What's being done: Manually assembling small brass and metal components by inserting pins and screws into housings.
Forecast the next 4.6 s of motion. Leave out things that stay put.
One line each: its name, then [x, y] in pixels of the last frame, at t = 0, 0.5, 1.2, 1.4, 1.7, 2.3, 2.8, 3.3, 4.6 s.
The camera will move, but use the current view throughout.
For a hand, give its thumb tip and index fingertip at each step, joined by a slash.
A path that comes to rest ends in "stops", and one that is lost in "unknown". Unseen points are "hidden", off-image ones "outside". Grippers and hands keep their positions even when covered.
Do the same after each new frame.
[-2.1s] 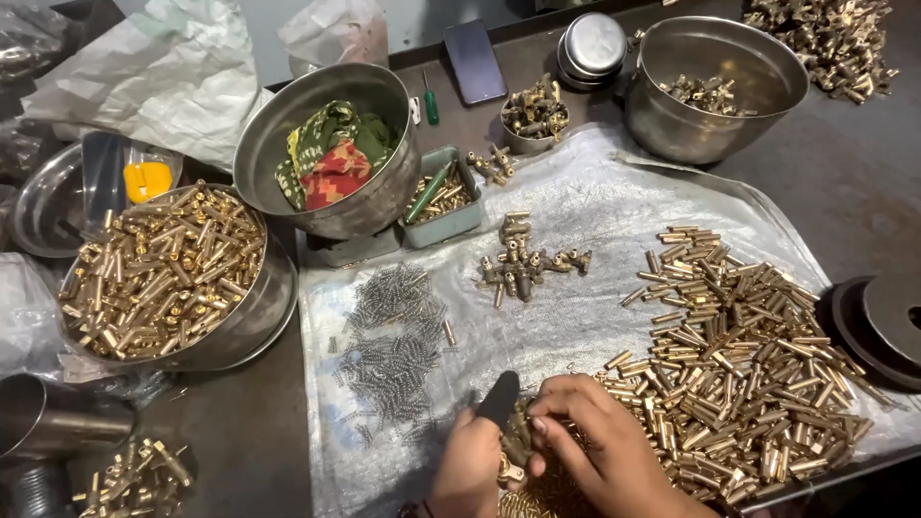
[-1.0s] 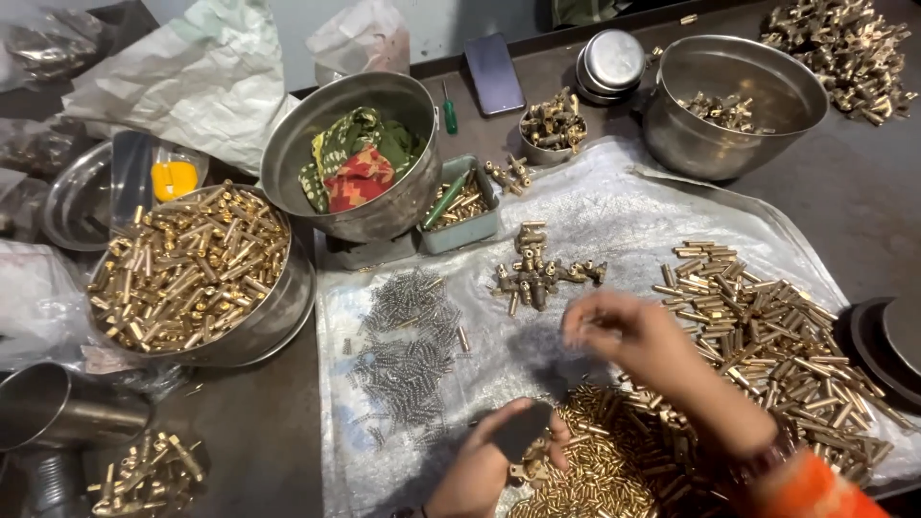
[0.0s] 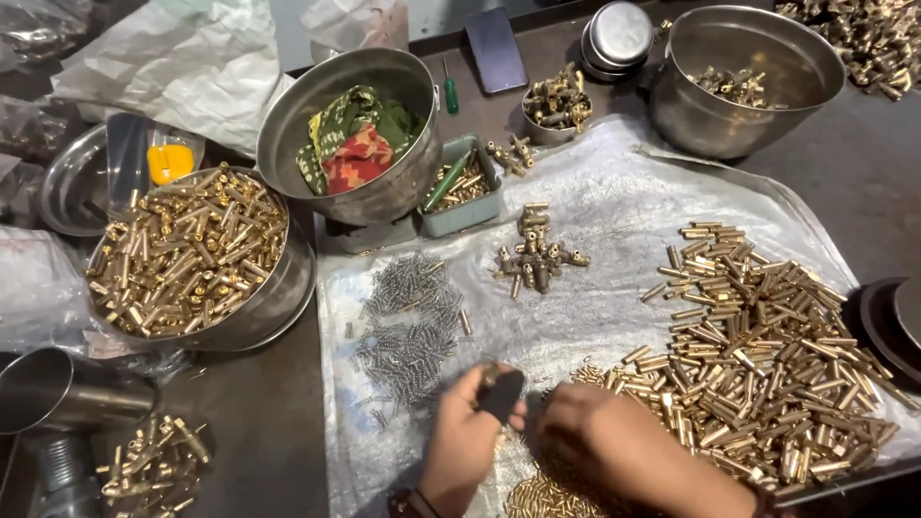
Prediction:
brass housing: [499, 374] [513, 384] [526, 411] [528, 417] [521, 420] [534, 437] [522, 448] [480, 443] [497, 453]
brass housing: [510, 448] [503, 446] [510, 469] [512, 476] [515, 486] hidden hidden [481, 481] [497, 498]
left hand: [511, 385]/[521, 377] [525, 403]/[532, 381] [554, 428]/[545, 407] [552, 432]/[545, 413] [536, 422]/[556, 418] [563, 459]/[565, 444] [556, 465]/[562, 448] [469, 390]/[503, 415] [497, 407]/[519, 424]
right hand: [557, 437]/[548, 417] [556, 438]/[546, 420] [602, 329]/[599, 307] [647, 317]/[643, 300] [658, 313]/[646, 290] [571, 412]/[557, 398] [551, 436]/[545, 415] [533, 392]/[524, 377] [521, 450]/[519, 432]

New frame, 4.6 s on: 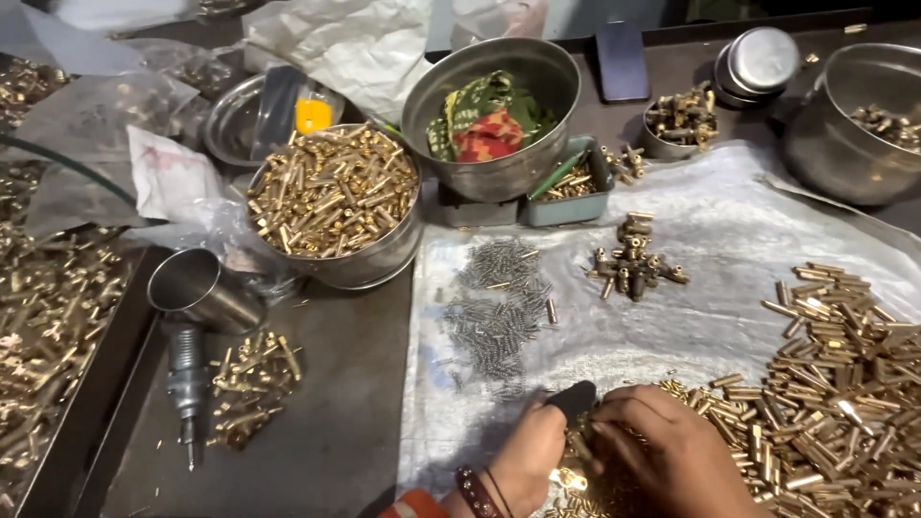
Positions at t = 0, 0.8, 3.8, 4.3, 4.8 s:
brass housing: hidden hidden hidden [651, 273] [618, 328]
left hand: [582, 394]/[601, 415] [565, 408]/[584, 429] [210, 130]/[185, 117] [553, 364]/[559, 354] [552, 393]/[557, 384]
right hand: [606, 438]/[606, 420] [583, 449]/[589, 430] unknown

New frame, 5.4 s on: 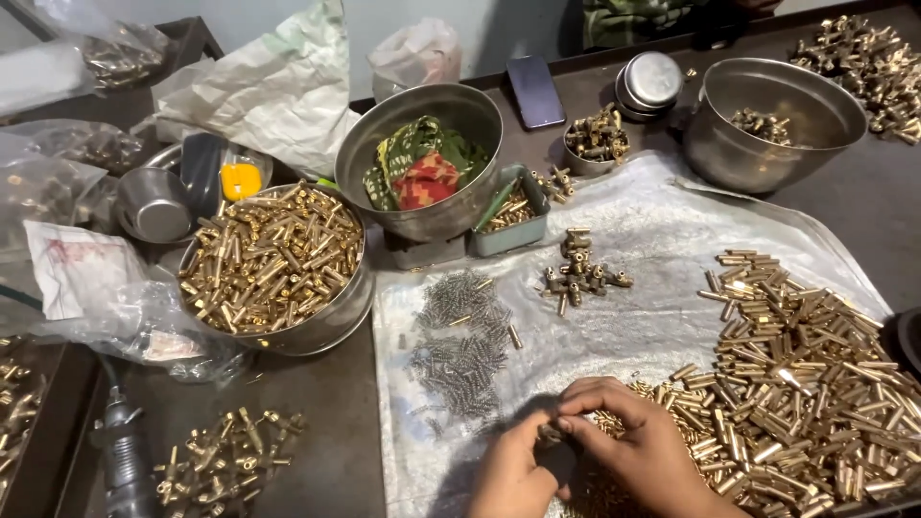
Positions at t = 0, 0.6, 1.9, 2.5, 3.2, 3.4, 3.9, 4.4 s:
brass housing: [551, 430] [552, 430] [541, 435] [537, 418] [542, 418] [560, 432] [557, 444] [540, 433]
brass tube: [515, 337] [515, 337] [515, 337] [514, 337] [590, 360] [566, 416] [558, 434] hidden
left hand: [563, 453]/[570, 419] [574, 447]/[578, 429] [551, 452]/[565, 422] [560, 429]/[565, 417] [563, 436]/[571, 418] [578, 447]/[583, 428] [554, 418]/[571, 433] [540, 403]/[553, 422]
right hand: [569, 429]/[565, 416] [599, 417]/[587, 402] [553, 432]/[551, 414] [519, 358]/[520, 337] [604, 356]/[591, 338] [586, 410]/[572, 398] [580, 424]/[567, 381] [574, 416]/[569, 393]

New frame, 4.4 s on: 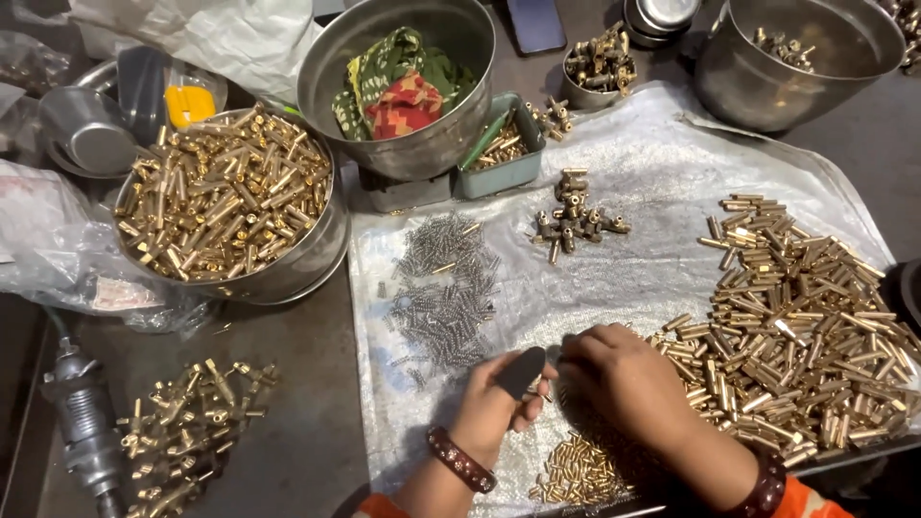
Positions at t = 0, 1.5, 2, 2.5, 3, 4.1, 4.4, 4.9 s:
brass housing: [616, 224] [611, 225] [498, 358] [465, 352] [529, 384] [517, 369] [526, 377] [548, 384]
brass tube: hidden hidden hidden hidden hidden hidden [713, 246] [628, 225]
brass tube: hidden hidden hidden hidden hidden hidden [701, 235] [554, 365]
left hand: [534, 358]/[548, 378] [540, 368]/[550, 398] [509, 374]/[517, 353] [488, 362]/[479, 334] [536, 404]/[548, 382] [530, 396]/[549, 365] [549, 388]/[558, 372] [550, 408]/[566, 384]
right hand: [570, 372]/[565, 348] [618, 239]/[620, 218] [577, 347]/[573, 332] [504, 360]/[499, 338] [549, 376]/[545, 361] [702, 244]/[701, 226] [688, 250]/[687, 238] [570, 353]/[557, 341]

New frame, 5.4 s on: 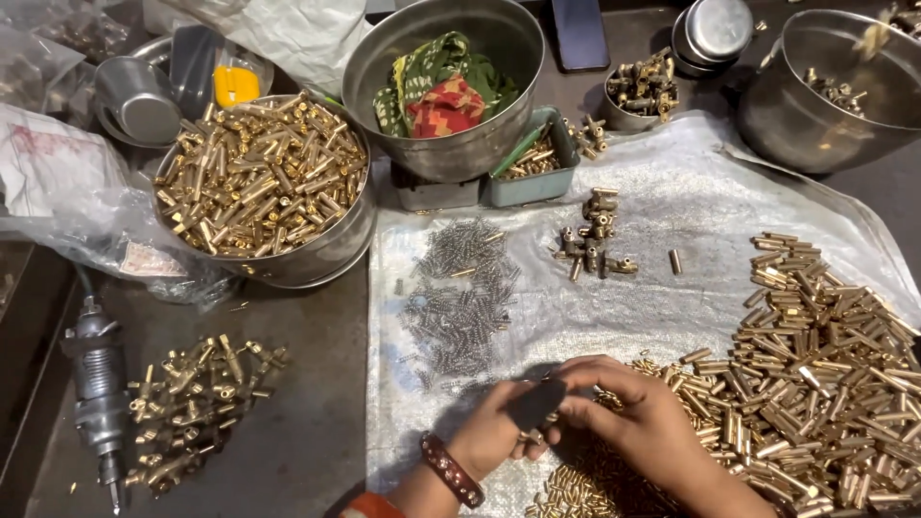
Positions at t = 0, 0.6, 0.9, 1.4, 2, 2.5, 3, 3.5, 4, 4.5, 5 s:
brass housing: [538, 429] [511, 386] [514, 384] [515, 391] hidden hidden hidden hidden hidden hidden hidden
brass housing: [623, 266] [623, 266] [623, 266] [623, 266] [611, 265] [521, 393] [565, 481] [526, 397] [533, 406] [535, 390] [545, 400]
brass tube: [675, 262] [675, 262] [675, 262] [675, 262] [675, 262] [675, 262] [675, 262] [675, 262] [675, 262] [647, 258] [549, 370]
left hand: [559, 404]/[564, 417] [500, 347]/[531, 386] [505, 344]/[537, 385] [509, 346]/[531, 380] [542, 380]/[552, 409] [551, 402]/[561, 399] [576, 517]/[601, 496] [549, 411]/[557, 387] [540, 427]/[553, 407] [553, 404]/[566, 397] [566, 416]/[573, 405]
right hand: [572, 409]/[559, 386] [563, 399]/[555, 385] [559, 406]/[556, 391] [532, 394]/[538, 376] [606, 277]/[608, 254] [560, 352]/[556, 341] [499, 366]/[504, 352] [560, 399]/[552, 382] [558, 412]/[553, 392] [648, 266]/[659, 257] [574, 376]/[560, 368]

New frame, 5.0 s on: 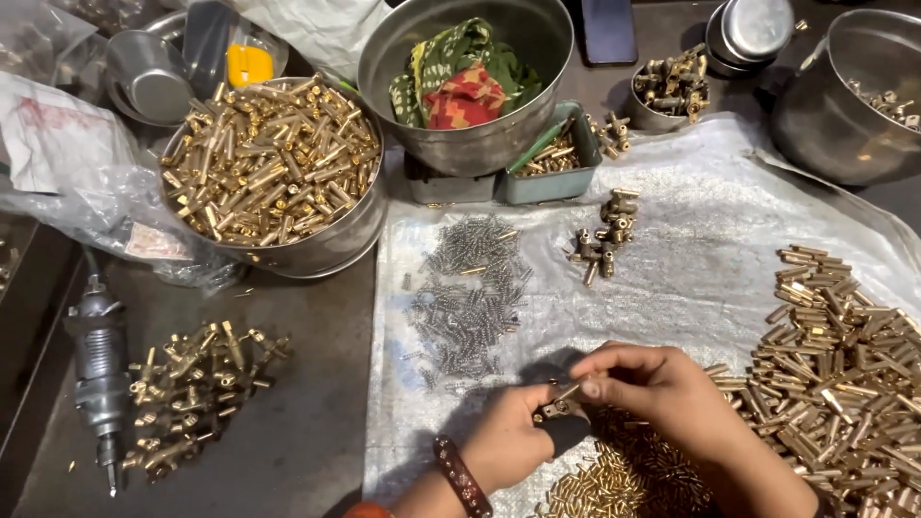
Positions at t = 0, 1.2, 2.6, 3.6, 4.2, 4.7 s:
brass housing: [555, 410] [522, 417] [523, 412] hidden hidden hidden
brass housing: hidden hidden hidden hidden [596, 361] [560, 417]
bunch of brass housings: [604, 235] [604, 235] [604, 235] [581, 311] [581, 325] [581, 325]
left hand: [577, 428]/[584, 417] [528, 372]/[547, 392] [528, 359]/[541, 390] [540, 388]/[549, 402] [574, 432]/[576, 438] [583, 430]/[595, 410]
right hand: [588, 388]/[573, 378] [572, 399]/[561, 379] [544, 402]/[549, 386] [586, 304]/[575, 276] [594, 378]/[593, 339] [633, 443]/[619, 421]

